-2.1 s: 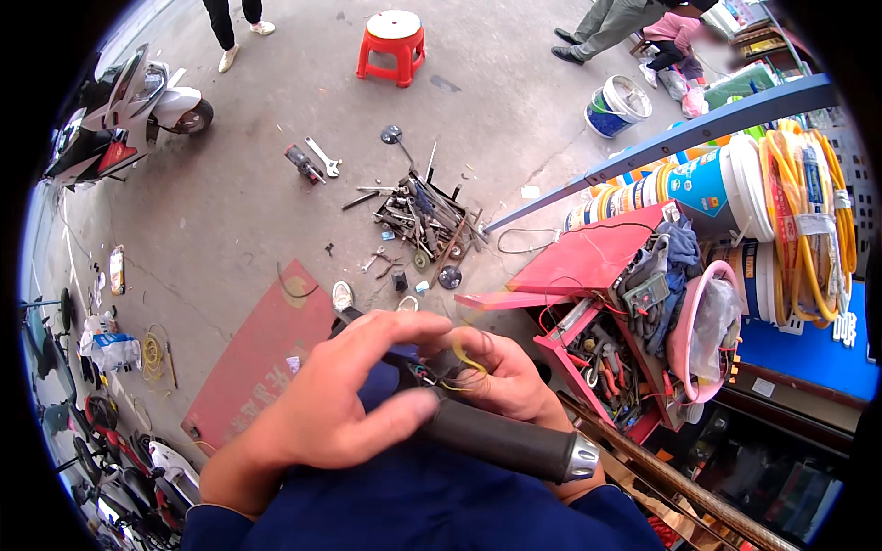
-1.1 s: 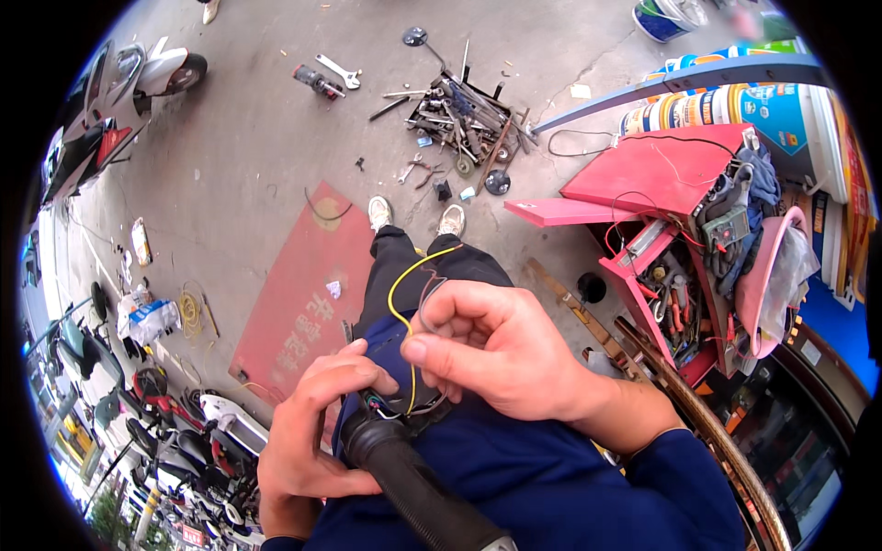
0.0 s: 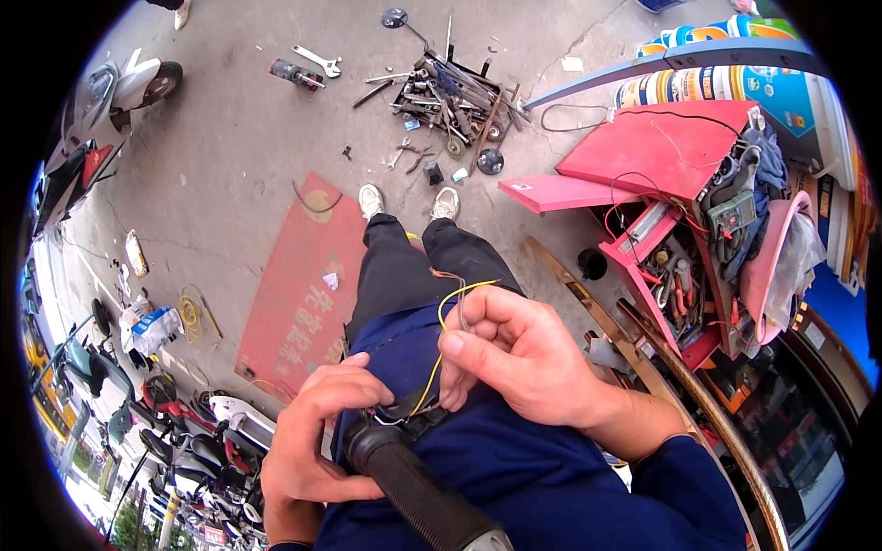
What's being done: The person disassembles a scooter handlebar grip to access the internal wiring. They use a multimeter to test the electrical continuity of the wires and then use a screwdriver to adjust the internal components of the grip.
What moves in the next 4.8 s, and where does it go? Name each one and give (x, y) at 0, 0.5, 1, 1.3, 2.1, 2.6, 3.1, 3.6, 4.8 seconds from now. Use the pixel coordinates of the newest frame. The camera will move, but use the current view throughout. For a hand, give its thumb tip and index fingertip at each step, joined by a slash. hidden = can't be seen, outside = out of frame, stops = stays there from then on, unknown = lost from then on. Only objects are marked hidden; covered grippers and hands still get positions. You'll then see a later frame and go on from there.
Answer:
black handlebar grip with wires: (418, 489) (421, 525) (430, 526) (450, 521) (471, 471) (409, 468) (442, 525) (438, 514) (466, 494)
black multimeter probe with lead: hidden hidden hidden hidden hidden hidden hidden (691, 261) (521, 368)
left hand: (406, 483)/(372, 396) (445, 423)/(419, 347) (520, 384)/(519, 341) (535, 388)/(528, 317) (469, 402)/(459, 285) (349, 385)/(335, 293) (466, 375)/(475, 291) (485, 356)/(503, 317) (483, 340)/(469, 328)
right hand: (450, 340)/(452, 344) (448, 412)/(446, 393) (486, 436)/(494, 412) (504, 433)/(512, 409) (624, 257)/(605, 255) (634, 233)/(636, 234) (641, 259)/(652, 270) (697, 266)/(708, 247) (655, 217)/(655, 212)

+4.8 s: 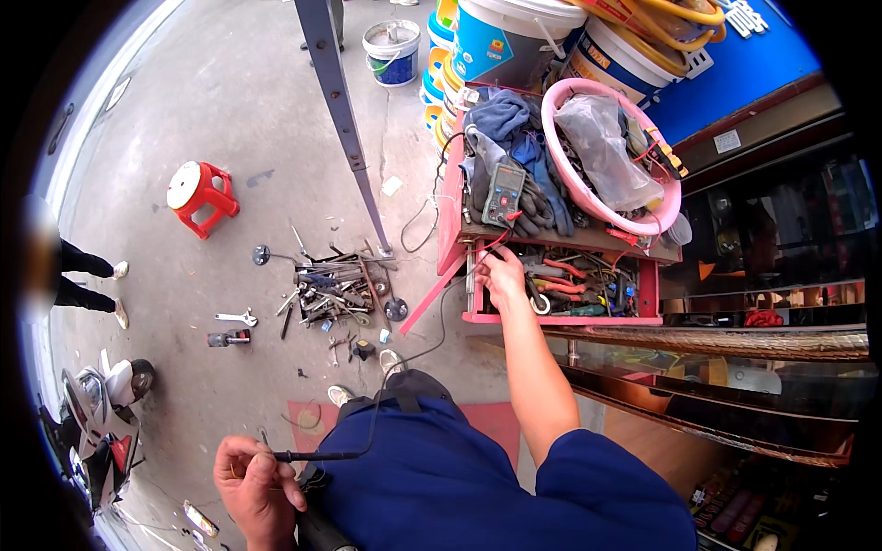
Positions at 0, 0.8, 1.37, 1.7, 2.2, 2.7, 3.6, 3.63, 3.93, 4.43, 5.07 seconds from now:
black handlebar grip with wires: (318, 530) (333, 520) (330, 523) (329, 529) (335, 529) (332, 533) (353, 523) (352, 524) (350, 525) (352, 527) (340, 522)
black multimeter probe with lead: (306, 456) (338, 445) (325, 448) (320, 452) (338, 452) (341, 452) (376, 447) (378, 450) (372, 453) (355, 447) hidden
red multimeter probe with lead: (485, 256) (520, 273) (499, 292) (491, 294) (505, 314) (463, 324) (359, 398) (356, 390) (360, 423) (375, 431) hidden
left hand: (255, 448)/(256, 447) (284, 431)/(285, 429) (271, 435)/(273, 436) (265, 441)/(269, 440) (284, 436)/(287, 434) (300, 437)/(302, 435) (345, 432)/(348, 431) (345, 431)/(348, 430) (343, 432)/(345, 434) (336, 431)/(343, 431) (313, 434)/(316, 437)
right hand: (485, 255)/(486, 249) (530, 263)/(524, 263) (567, 224)/(572, 215) (487, 288)/(492, 283) (522, 299)/(524, 285) (508, 299)/(491, 299) (367, 417)/(359, 402) (363, 407)/(355, 393) (364, 435)/(334, 391) (342, 457)/(320, 430) (325, 460)/(303, 451)

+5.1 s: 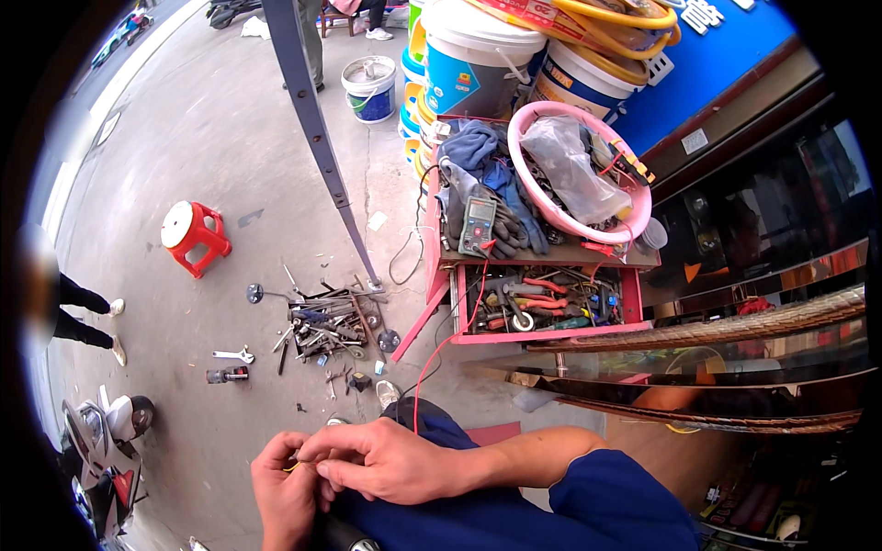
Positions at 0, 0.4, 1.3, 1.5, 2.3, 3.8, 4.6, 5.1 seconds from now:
red multimeter probe with lead: hidden hidden (378, 413) (382, 428) (358, 411) (334, 457) hidden hidden
right hand: (323, 469)/(302, 463) (321, 469)/(298, 461) (358, 416)/(352, 412) (350, 422)/(342, 413) (349, 416)/(337, 411) (332, 465)/(299, 435) (310, 469)/(293, 463) (302, 463)/(287, 458)

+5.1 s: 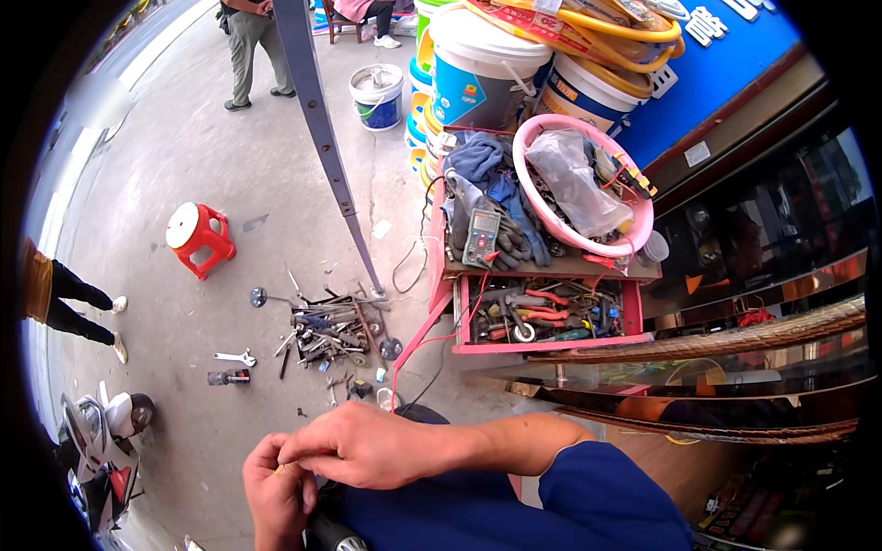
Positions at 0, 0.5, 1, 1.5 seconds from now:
black handlebar grip with wires: (331, 533) (282, 491) (272, 492) (273, 493)
red multimeter probe with lead: hidden (283, 395) (272, 399) (259, 405)
left hand: (299, 453)/(301, 451) (272, 411)/(280, 415) (262, 413)/(269, 413) (262, 416)/(272, 416)
right hand: (303, 467)/(288, 461) (274, 409)/(265, 407) (266, 412)/(256, 409) (259, 417)/(242, 380)

